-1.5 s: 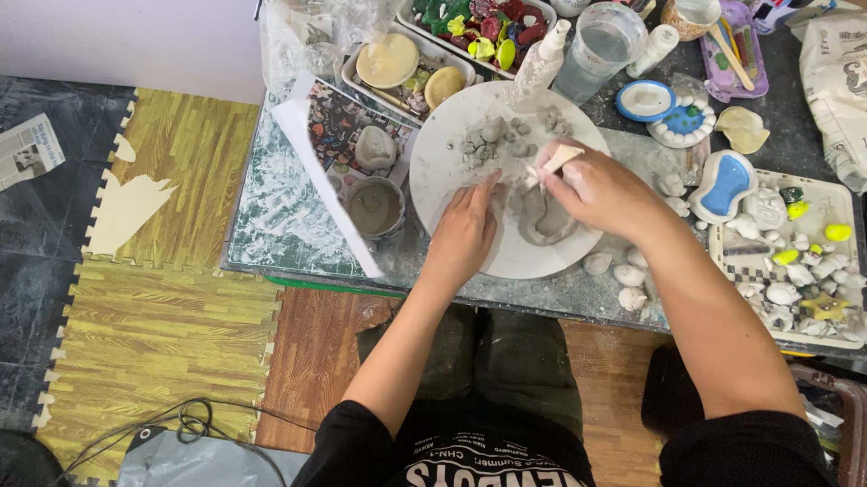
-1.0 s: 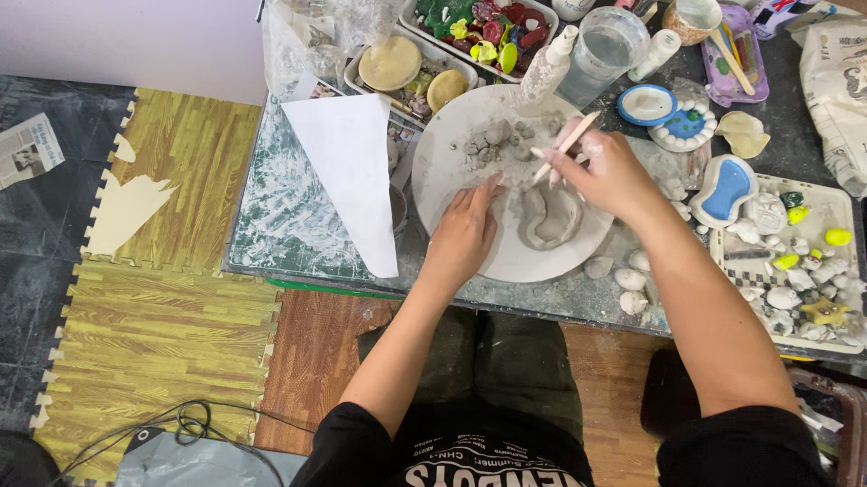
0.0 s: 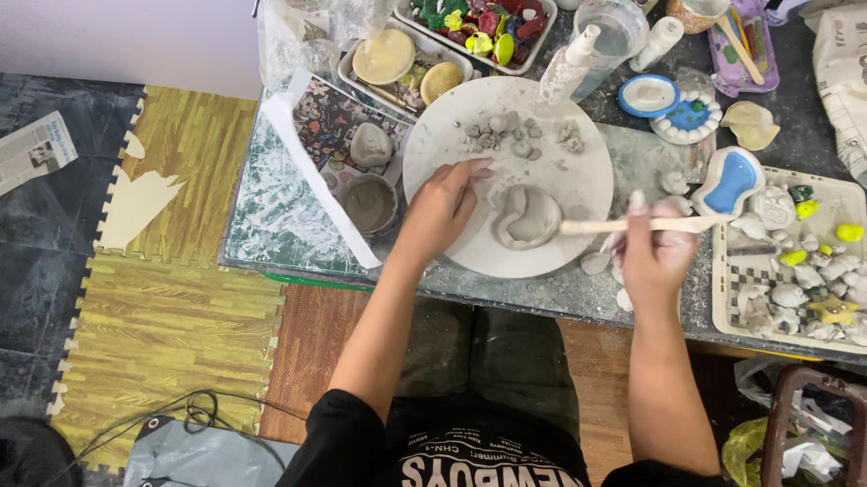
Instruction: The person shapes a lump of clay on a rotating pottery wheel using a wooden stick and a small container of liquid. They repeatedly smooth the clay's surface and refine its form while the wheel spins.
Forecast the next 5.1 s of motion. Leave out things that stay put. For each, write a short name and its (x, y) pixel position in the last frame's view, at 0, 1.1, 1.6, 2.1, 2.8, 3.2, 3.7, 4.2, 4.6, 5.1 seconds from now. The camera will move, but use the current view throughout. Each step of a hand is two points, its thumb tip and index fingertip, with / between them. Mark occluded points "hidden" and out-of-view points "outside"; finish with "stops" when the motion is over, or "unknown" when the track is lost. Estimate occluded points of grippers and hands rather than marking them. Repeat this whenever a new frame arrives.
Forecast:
wooden sculpting tool: (639, 225) (570, 258) (574, 245) (581, 219) (585, 224) (588, 226) (588, 225) (571, 214) (566, 206) (580, 186)
kidney-shaped grey clay dish: (526, 216) (529, 214) (529, 214) (529, 214) (529, 214) (529, 214) (529, 214) (513, 220) stops
left hand: (472, 191)/(485, 163) (472, 202)/(488, 172) (474, 202)/(487, 173) (472, 203)/(486, 173) (470, 203)/(484, 171) (471, 204)/(485, 172) (468, 204)/(484, 172) (456, 206)/(472, 171) (459, 201)/(479, 167) (464, 190)/(479, 154)
right hand: (629, 205)/(624, 227) (550, 242)/(558, 248) (563, 230)/(572, 240) (570, 211)/(576, 208) (574, 214)/(579, 222) (581, 215)/(588, 221) (583, 213)/(583, 221) (562, 217)/(558, 210) (559, 208)/(554, 202) (565, 179)/(563, 184)

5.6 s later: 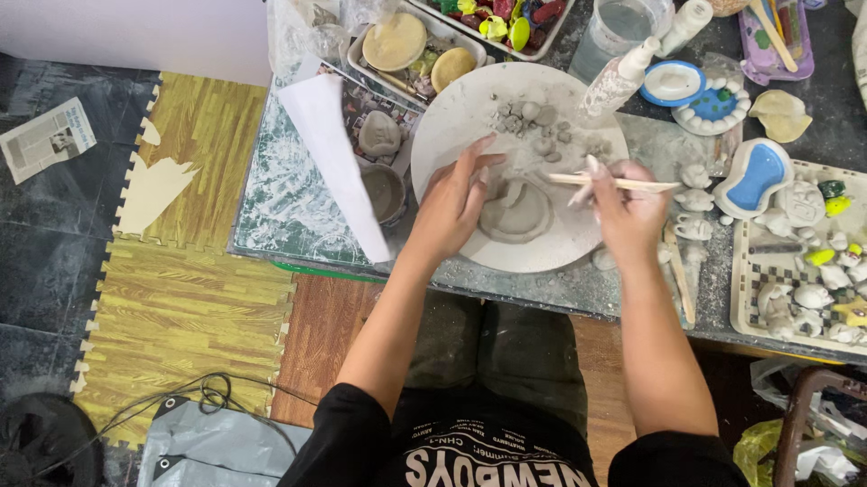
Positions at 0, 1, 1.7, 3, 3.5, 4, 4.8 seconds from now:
wooden sculpting tool: (612, 183) (604, 237) (553, 279) (651, 233) (603, 216) (597, 218) (674, 235)
kidney-shaped grey clay dish: (515, 210) (521, 208) (516, 209) (531, 212) (540, 215) stops
left hand: (481, 180)/(490, 137) (496, 176)/(510, 147) (484, 169)/(500, 138) (475, 231)/(481, 175) (515, 192)/(526, 144) (526, 188)/(541, 149) (564, 180)/(585, 149)
right hand: (597, 172)/(590, 187) (591, 216)/(593, 235) (540, 278)/(549, 273) (650, 220)/(645, 229) (597, 210)/(600, 211) (582, 212)/(593, 220) (670, 218)/(669, 235)

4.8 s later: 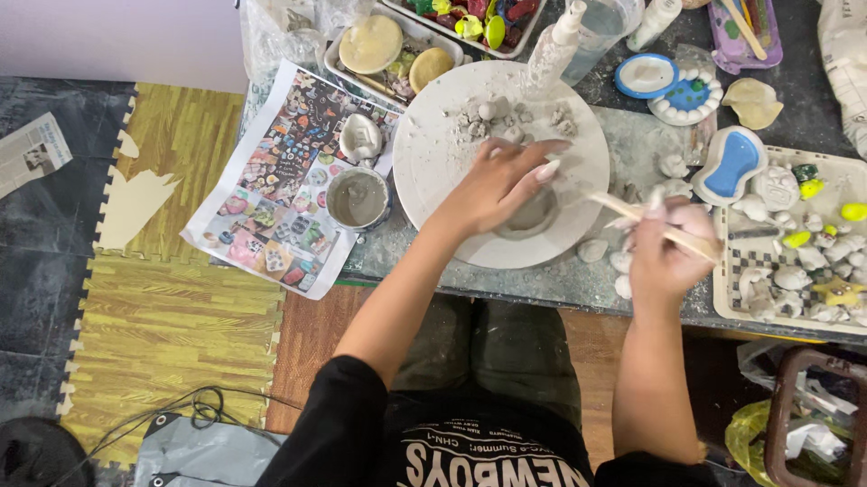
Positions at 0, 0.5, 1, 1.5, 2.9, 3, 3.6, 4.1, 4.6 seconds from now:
wooden sculpting tool: (653, 225) (609, 232) (592, 224) (616, 225) (571, 210) (553, 213) (577, 209) (596, 190) (592, 180)
kidney-shaped grey clay dish: (526, 211) (526, 211) (526, 211) (512, 198) (543, 149) stops
left hand: (544, 175)/(563, 144) (563, 172)/(576, 168) (551, 150)/(586, 140) (447, 195)/(469, 153) (474, 197)/(487, 149) (474, 201)/(486, 148) (483, 199)/(502, 148) (505, 179)/(512, 128) (503, 173)/(507, 127)
right hand: (647, 208)/(647, 224) (603, 216)/(607, 230) (568, 214)/(586, 222) (615, 198)/(604, 222) (566, 207)/(562, 202) (549, 206)/(545, 201) (567, 206)/(565, 195) (587, 196)/(583, 185) (588, 190)/(577, 173)

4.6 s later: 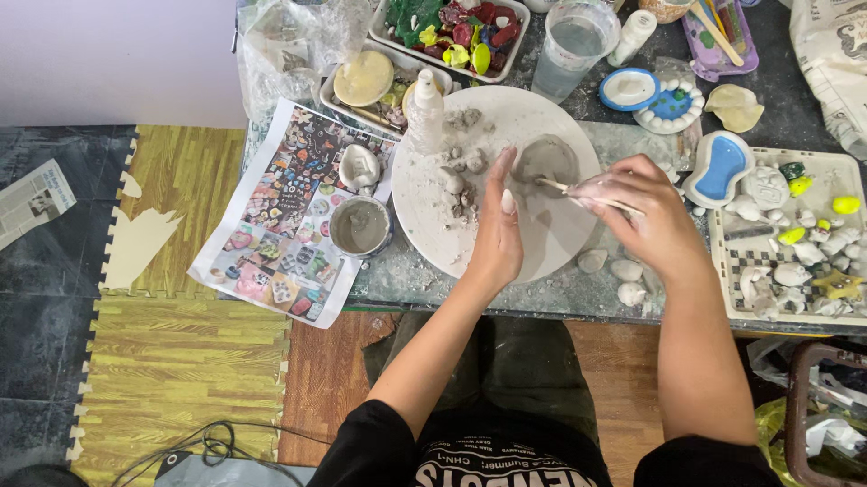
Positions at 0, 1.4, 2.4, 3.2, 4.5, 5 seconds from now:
wooden sculpting tool: (591, 198) (569, 182) (552, 181) (575, 171) (563, 202) (597, 229)
kidney-shaped grey clay dish: (546, 165) (546, 165) (546, 165) (546, 165) (486, 229) (483, 225)
left hand: (506, 196)/(507, 151) (500, 200)/(504, 152) (501, 197)/(501, 151) (502, 196)/(505, 153) (449, 196)/(464, 169) (465, 176)/(490, 171)
right hand: (588, 208)/(576, 192) (567, 188)/(554, 180) (550, 187)/(539, 175) (570, 181)/(558, 173) (554, 198)/(551, 198) (597, 214)/(583, 220)

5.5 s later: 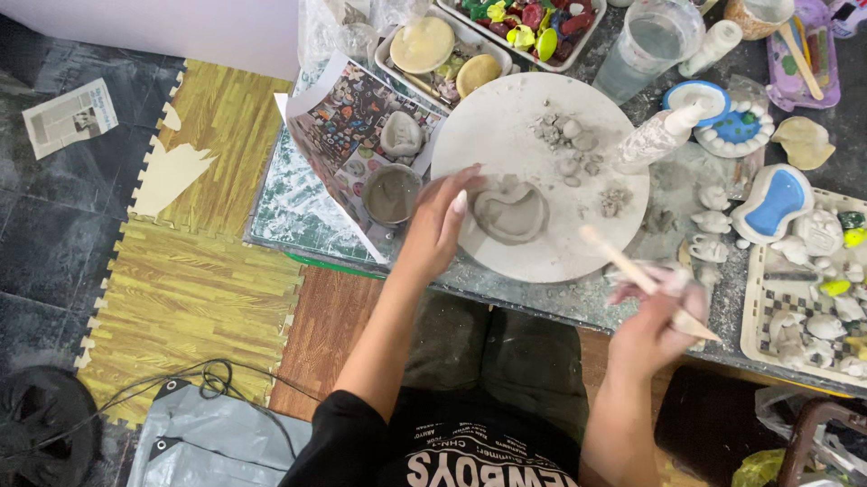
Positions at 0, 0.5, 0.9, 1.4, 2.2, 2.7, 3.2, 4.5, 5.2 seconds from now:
wooden sculpting tool: (650, 284) (613, 257) (577, 214) (545, 222) (513, 227) (528, 235) (568, 224) (551, 233) (545, 229)
left hand: (462, 197)/(477, 168) (453, 205)/(463, 177) (450, 206)/(461, 170) (449, 207)/(461, 168) (445, 213)/(432, 162) (444, 212)/(431, 162) (445, 211)/(433, 162) (451, 211)/(445, 164) (457, 208)/(458, 168)
right hand: (666, 275)/(645, 269) (602, 248)/(603, 235) (569, 220)/(566, 206) (541, 233)/(538, 219) (507, 233)/(512, 227) (517, 242)/(525, 233) (553, 229)/(560, 228) (550, 238)/(556, 230) (541, 234)/(547, 231)

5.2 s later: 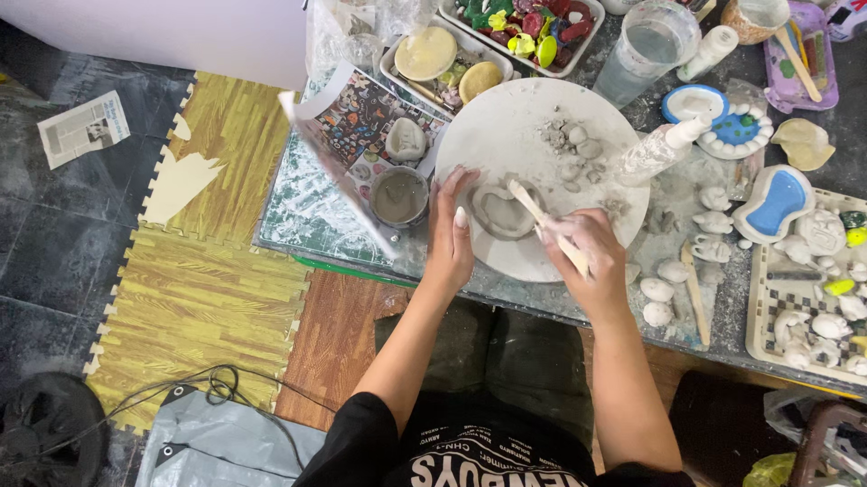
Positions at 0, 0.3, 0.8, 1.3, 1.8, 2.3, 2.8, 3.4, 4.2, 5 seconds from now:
wooden sculpting tool: (549, 227) (573, 227) (584, 278) (561, 289) (584, 257) (535, 286) (573, 282) (603, 276) (599, 269) (602, 254)
left hand: (461, 208)/(461, 169) (461, 209)/(461, 170) (461, 209)/(460, 167) (459, 207)/(463, 168) (455, 230)/(454, 188) (456, 244)/(447, 191) (460, 242)/(450, 191) (460, 240)/(454, 193) (513, 256)/(465, 182) (527, 252)/(477, 177)
right hand: (545, 232)/(551, 229) (574, 227)/(582, 229) (579, 264)/(579, 276) (563, 275)/(562, 289) (579, 257)/(581, 256) (525, 277)/(530, 271) (568, 286)/(572, 285) (597, 276)/(598, 269) (587, 263)/(589, 263) (604, 256)/(608, 250)

